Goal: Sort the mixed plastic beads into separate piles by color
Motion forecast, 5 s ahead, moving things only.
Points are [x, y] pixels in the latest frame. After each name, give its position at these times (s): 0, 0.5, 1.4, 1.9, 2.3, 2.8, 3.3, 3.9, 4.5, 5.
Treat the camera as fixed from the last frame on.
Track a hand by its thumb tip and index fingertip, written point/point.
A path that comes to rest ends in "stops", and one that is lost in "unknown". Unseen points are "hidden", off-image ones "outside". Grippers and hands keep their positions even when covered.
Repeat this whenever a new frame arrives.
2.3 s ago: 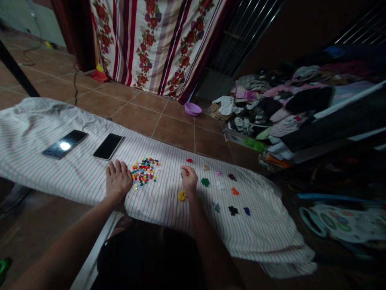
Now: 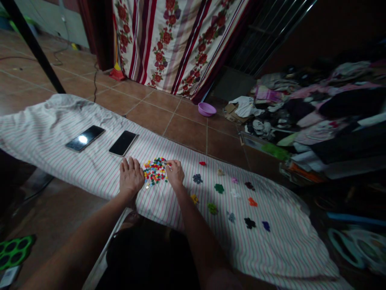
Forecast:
dark gray plastic bead: hidden [166, 164] [168, 164] [171, 164] [182, 168] [197, 173] [200, 178] [199, 175] hidden hidden

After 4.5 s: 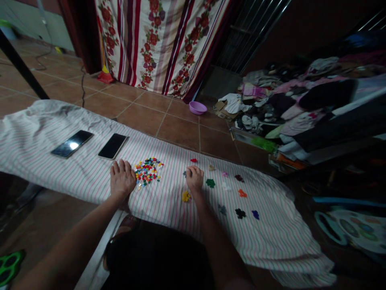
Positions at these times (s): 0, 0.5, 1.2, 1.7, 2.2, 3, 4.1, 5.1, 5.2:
dark gray plastic bead: hidden hidden hidden [155, 165] [158, 165] [176, 166] [185, 170] hidden hidden
right hand: [188, 170]/[186, 169] [172, 168]/[168, 167] [155, 168]/[151, 168] [155, 167]/[151, 166] [159, 167]/[156, 165] [178, 168]/[174, 165] [185, 172]/[182, 170] [170, 165]/[167, 165] [163, 165]/[161, 164]

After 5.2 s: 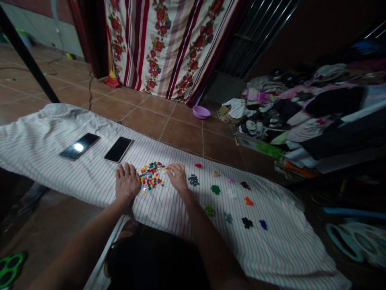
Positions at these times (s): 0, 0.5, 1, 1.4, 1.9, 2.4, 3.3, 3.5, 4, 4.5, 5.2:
dark gray plastic bead: hidden [161, 166] [160, 167] [167, 165] [169, 165] [172, 168] [195, 177] [195, 177] [195, 178] hidden hidden
right hand: [168, 169]/[165, 169] [162, 169]/[160, 168] [162, 169]/[160, 168] [169, 166]/[166, 165] [169, 168]/[168, 165] [173, 170]/[170, 167] [197, 180]/[194, 175] [196, 181]/[193, 176] [197, 182]/[193, 178] [187, 177]/[181, 175] [162, 172]/[157, 169]

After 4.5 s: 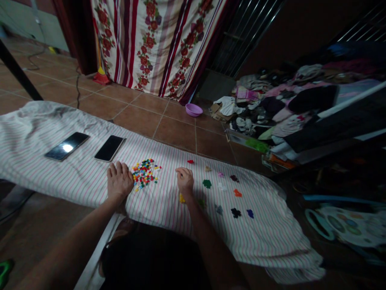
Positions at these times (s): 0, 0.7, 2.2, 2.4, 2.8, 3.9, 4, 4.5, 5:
light gray plastic bead: hidden hidden [151, 164] [154, 165] [170, 171] [220, 210] [219, 210] [219, 210] hidden
right hand: [180, 173]/[174, 172] [155, 169]/[150, 167] [153, 166]/[151, 165] [155, 168]/[153, 166] [171, 172]/[169, 171] [221, 214]/[218, 210] [221, 215]/[218, 210] [219, 214]/[218, 208] [210, 206]/[207, 201]

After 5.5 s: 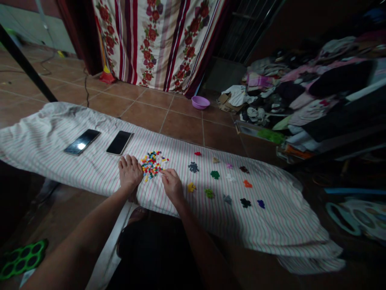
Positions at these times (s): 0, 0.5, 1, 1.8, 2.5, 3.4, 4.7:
light gray plastic bead: hidden hidden [158, 167] [160, 168] [165, 168] [173, 177] [228, 203]
right hand: [164, 176]/[159, 172] [159, 171]/[157, 168] [159, 168]/[159, 166] [162, 170]/[159, 167] [166, 172]/[165, 169] [174, 179]/[175, 176] [229, 207]/[227, 204]

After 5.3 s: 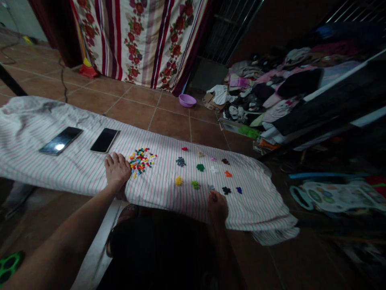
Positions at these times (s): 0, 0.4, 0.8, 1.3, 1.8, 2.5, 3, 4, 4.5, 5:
yellow plastic bead: hidden hidden hidden hidden hidden hidden [141, 163] [159, 165] [178, 174] [179, 180]
right hand: [212, 195]/[210, 192] [207, 190]/[205, 188] [173, 185]/[168, 184] [151, 173]/[146, 169] [148, 169]/[144, 166] [144, 167]/[142, 165] [144, 164]/[141, 165] [160, 167]/[156, 165] [181, 176]/[177, 174] [181, 182]/[178, 179]

